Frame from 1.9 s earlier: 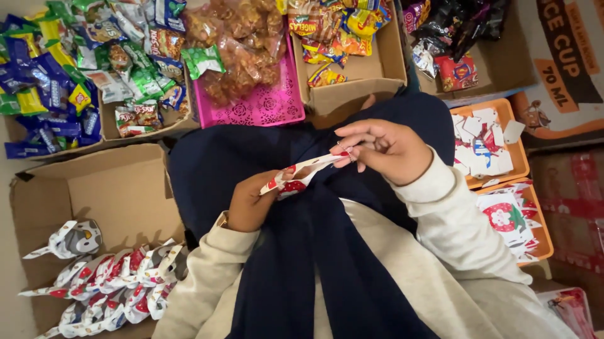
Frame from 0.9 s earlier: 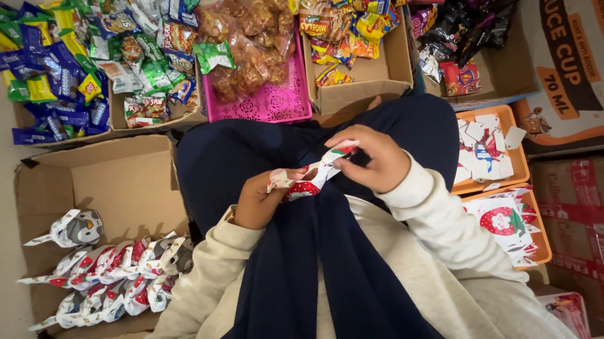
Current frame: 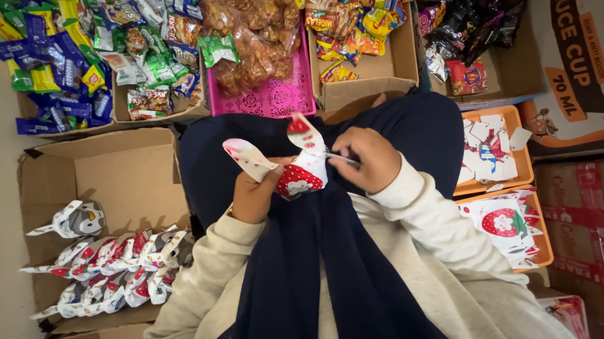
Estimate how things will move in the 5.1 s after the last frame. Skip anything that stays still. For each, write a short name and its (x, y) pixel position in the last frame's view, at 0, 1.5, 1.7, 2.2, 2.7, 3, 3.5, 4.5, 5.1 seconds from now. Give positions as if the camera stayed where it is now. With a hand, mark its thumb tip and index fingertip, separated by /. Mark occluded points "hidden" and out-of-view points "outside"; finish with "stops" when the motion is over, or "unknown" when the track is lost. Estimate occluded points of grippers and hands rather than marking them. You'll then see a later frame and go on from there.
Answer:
blue and white gift tag: (340, 158) (334, 181) (333, 184) (332, 186) (330, 180) (330, 178) (331, 173) hidden hidden
left hand: (287, 167)/(294, 161) (274, 167)/(297, 168) (276, 164)/(298, 167) (272, 159)/(294, 165) (261, 161)/(251, 141) (280, 163)/(285, 150) (283, 166)/(290, 159) (290, 168)/(289, 157) (285, 163)/(283, 143)
right hand: (330, 163)/(337, 152) (322, 167)/(319, 138) (320, 168)/(313, 150) (311, 168)/(309, 139) (312, 153)/(316, 124) (318, 145)/(315, 123) (321, 148)/(315, 129) (320, 164)/(312, 163) (313, 169)/(306, 169)

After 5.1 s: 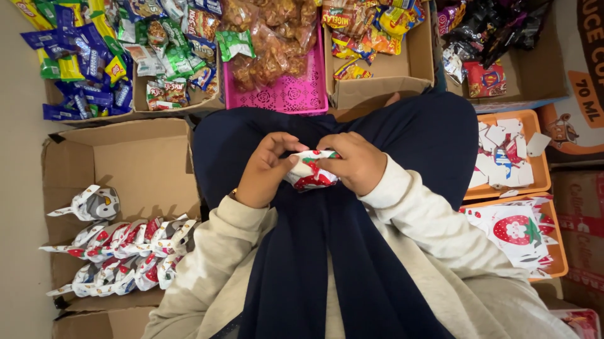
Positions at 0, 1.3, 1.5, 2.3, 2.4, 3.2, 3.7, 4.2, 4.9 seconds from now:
strawberry-print bunny-ear treat bag: (313, 171) (307, 173) (303, 172) (291, 165) (296, 169) (315, 170) (301, 174) (287, 172) (305, 180)
blue and white gift tag: hidden hidden hidden hidden hidden hidden hidden (290, 174) (308, 176)
left hand: (297, 157)/(295, 138) (291, 149)/(291, 137) (289, 148)/(292, 135) (280, 145)/(271, 133) (294, 160)/(284, 140) (324, 186)/(316, 158) (288, 150)/(301, 148) (266, 145)/(283, 145) (284, 183)/(271, 173)
right hand: (324, 164)/(317, 164) (320, 165)/(307, 164) (317, 167)/(304, 166) (316, 185)/(302, 183) (313, 181)/(300, 175) (310, 164)/(308, 127) (320, 159)/(316, 149) (306, 203)/(298, 182) (332, 195)/(318, 135)

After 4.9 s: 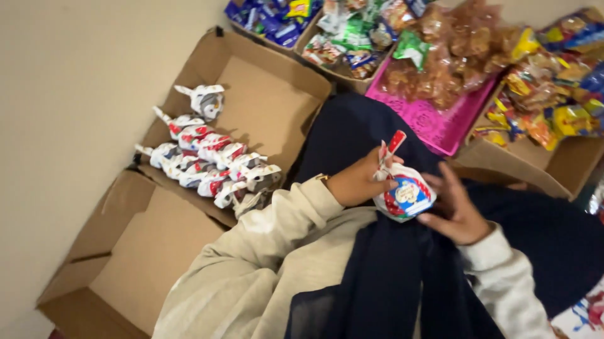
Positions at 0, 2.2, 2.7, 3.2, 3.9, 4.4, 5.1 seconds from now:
strawberry-print bunny-ear treat bag: (404, 194) (234, 113) stops
blue and white gift tag: (409, 193) (240, 116) stops
left hand: (396, 185)/(388, 169) (206, 98)/(183, 75) (277, 86)/(278, 76) (361, 102)/(366, 103) (361, 82)/(363, 88) (367, 82)/(370, 86) (379, 102)/(385, 101)

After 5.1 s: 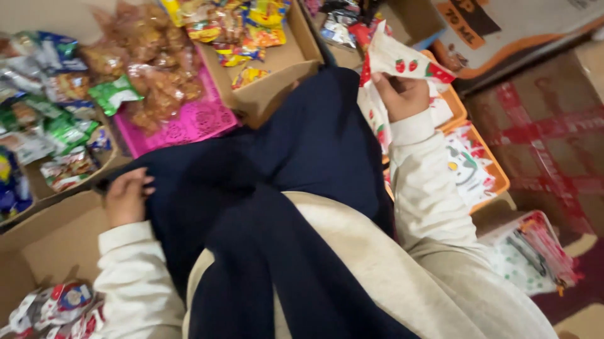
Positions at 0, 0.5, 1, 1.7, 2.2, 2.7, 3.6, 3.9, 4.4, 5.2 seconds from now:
strawberry-print bunny-ear treat bag: (389, 61) (246, 171) (219, 178) (216, 185) (212, 200) (232, 190) (209, 190) (194, 180) (157, 173) (151, 165)
left hand: (136, 180)/(142, 172) (248, 203)/(235, 205) (206, 202)/(176, 163) (203, 192)/(203, 175) (207, 192)/(193, 166) (181, 164)/(207, 152) (197, 182)/(201, 157) (192, 183)/(185, 161) (149, 171)/(138, 168) (149, 168)/(135, 153)
right hand: (378, 79)/(378, 74) (232, 190)/(241, 181) (236, 188)/(244, 186) (233, 176)/(231, 170) (204, 218)/(221, 202) (236, 210)/(226, 196) (217, 205)/(214, 194) (238, 200)/(228, 196) (192, 109)/(187, 105) (176, 78)/(184, 74)

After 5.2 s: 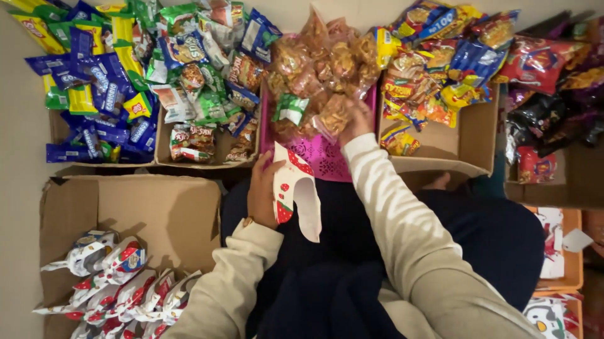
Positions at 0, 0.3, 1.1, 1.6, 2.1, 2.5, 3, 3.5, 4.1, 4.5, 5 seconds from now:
strawberry-print bunny-ear treat bag: (293, 181) (295, 184) (303, 231) (324, 263) (331, 279) (328, 271) (326, 282) (321, 289) (323, 281) (325, 252) (330, 244)
clear packet of brown snacks: (333, 117) (333, 136) (387, 215) (376, 305) (344, 315) hidden hidden hidden hidden hidden hidden
left hand: (290, 183)/(288, 164) (296, 188)/(288, 164) (287, 215)/(295, 206) (316, 253)/(333, 241) (314, 261)/(343, 244) (326, 263)/(347, 248) (326, 271)/(344, 269) (306, 274)/(329, 269) (321, 274)/(331, 274) (296, 313)/(307, 214) (242, 149)/(228, 140)
right hand: (346, 107)/(352, 106) (325, 143)/(338, 127) (391, 220)/(395, 178) (386, 285)/(383, 241) (345, 300)/(342, 289) (346, 285)/(335, 267) (335, 284)/(327, 279) (326, 289)/(319, 280) (326, 284)/(326, 276) (335, 275)/(334, 272) (337, 263)/(333, 254)

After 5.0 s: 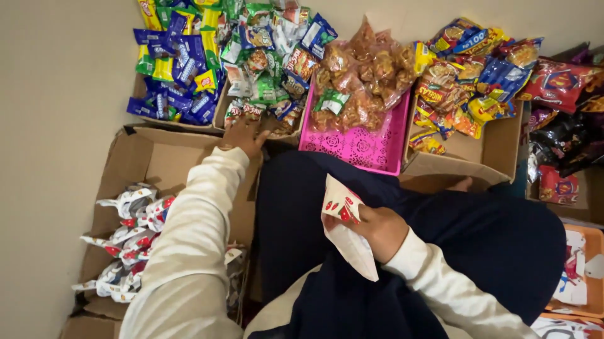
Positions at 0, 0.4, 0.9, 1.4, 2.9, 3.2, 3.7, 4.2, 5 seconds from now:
strawberry-print bunny-ear treat bag: (343, 215) (349, 208) (345, 210) (340, 214) (322, 227) (315, 224) (322, 232) (330, 234) (319, 224)
left hand: (271, 131)/(259, 123) (274, 125)/(263, 122) (283, 144)/(282, 130) (260, 131)/(265, 115) (317, 220)/(317, 182) (318, 217)/(311, 201) (325, 225)/(334, 202) (331, 218)/(338, 200) (319, 206)/(329, 193)
right hand: (347, 233)/(344, 224) (350, 216)/(342, 205) (348, 220)/(339, 208) (339, 228)/(333, 213) (332, 237)/(319, 233) (330, 239)/(323, 234) (332, 246)/(327, 244) (332, 237)/(329, 232) (332, 239)/(325, 231)

